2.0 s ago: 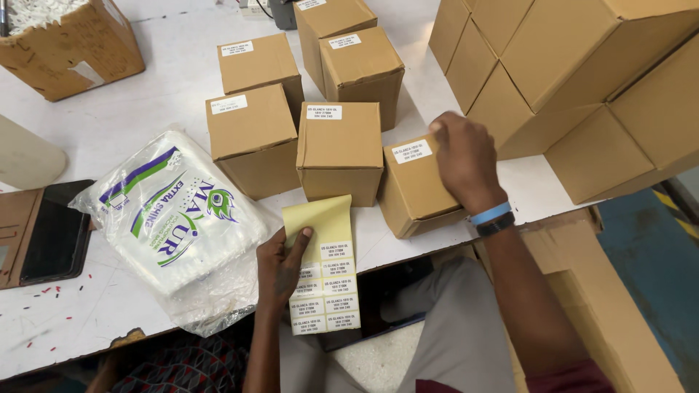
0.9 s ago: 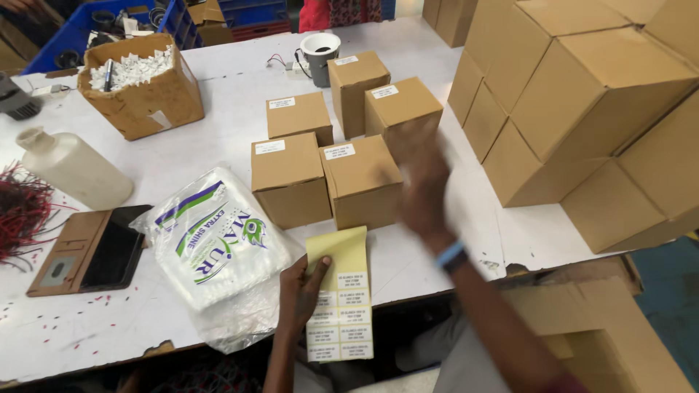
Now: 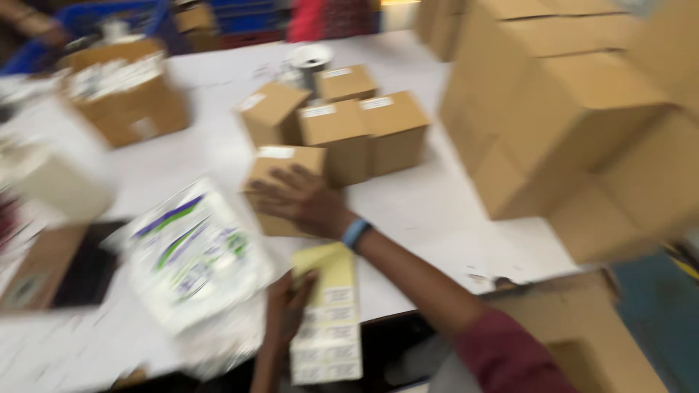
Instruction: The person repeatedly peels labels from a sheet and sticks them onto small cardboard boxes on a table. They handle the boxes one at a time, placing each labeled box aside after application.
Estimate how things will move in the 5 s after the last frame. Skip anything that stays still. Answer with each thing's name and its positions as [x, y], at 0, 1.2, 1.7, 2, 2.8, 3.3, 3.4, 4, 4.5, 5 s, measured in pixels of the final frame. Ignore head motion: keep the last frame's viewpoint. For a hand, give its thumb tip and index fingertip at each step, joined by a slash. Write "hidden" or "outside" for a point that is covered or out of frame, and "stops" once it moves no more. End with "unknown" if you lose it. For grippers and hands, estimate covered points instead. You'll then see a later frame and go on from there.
yellow label sheet: [325, 313] [334, 291] [332, 303] [359, 321] [359, 317] [359, 318] [357, 316] [358, 332] [335, 296] [335, 299]
small cardboard box: [286, 189] [284, 164] stops
small cardboard box: [584, 115] [523, 141] [401, 235] [410, 227] stops
left hand: [313, 273]/[317, 269] [322, 264]/[323, 261] [308, 264]/[312, 261] [327, 283]/[338, 275] [327, 280]/[336, 272] [325, 283]/[333, 272] [325, 283]/[334, 271] [345, 294]/[351, 289] [317, 255]/[312, 250] [323, 264]/[318, 260]
right hand: [275, 212]/[252, 204] [501, 162]/[513, 68] [400, 265]/[372, 200] [375, 318]/[379, 284] [399, 312]/[396, 299] [387, 295]/[389, 274] [387, 296]/[386, 277] [389, 308]/[391, 297] [409, 175]/[409, 176] [405, 174]/[404, 178]

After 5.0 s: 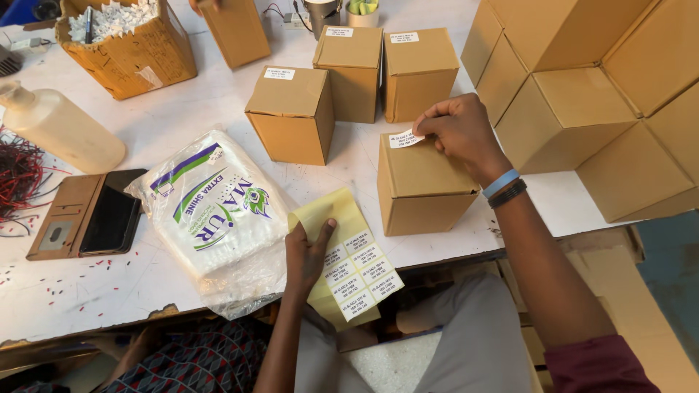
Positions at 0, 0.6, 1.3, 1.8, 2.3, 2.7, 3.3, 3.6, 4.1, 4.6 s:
small cardboard box: [426, 182] [426, 182] [426, 182] [426, 182] [426, 182] [426, 182] [426, 182] [426, 182] [421, 183] [409, 150]
right hand: [421, 128]/[420, 132] [418, 134]/[420, 135] [419, 135]/[422, 138] [422, 128]/[421, 135] [416, 136]/[421, 136] [416, 137]/[423, 136] [406, 141]/[444, 105] [394, 140]/[416, 137] [430, 130]/[432, 114] [398, 170]/[407, 127]

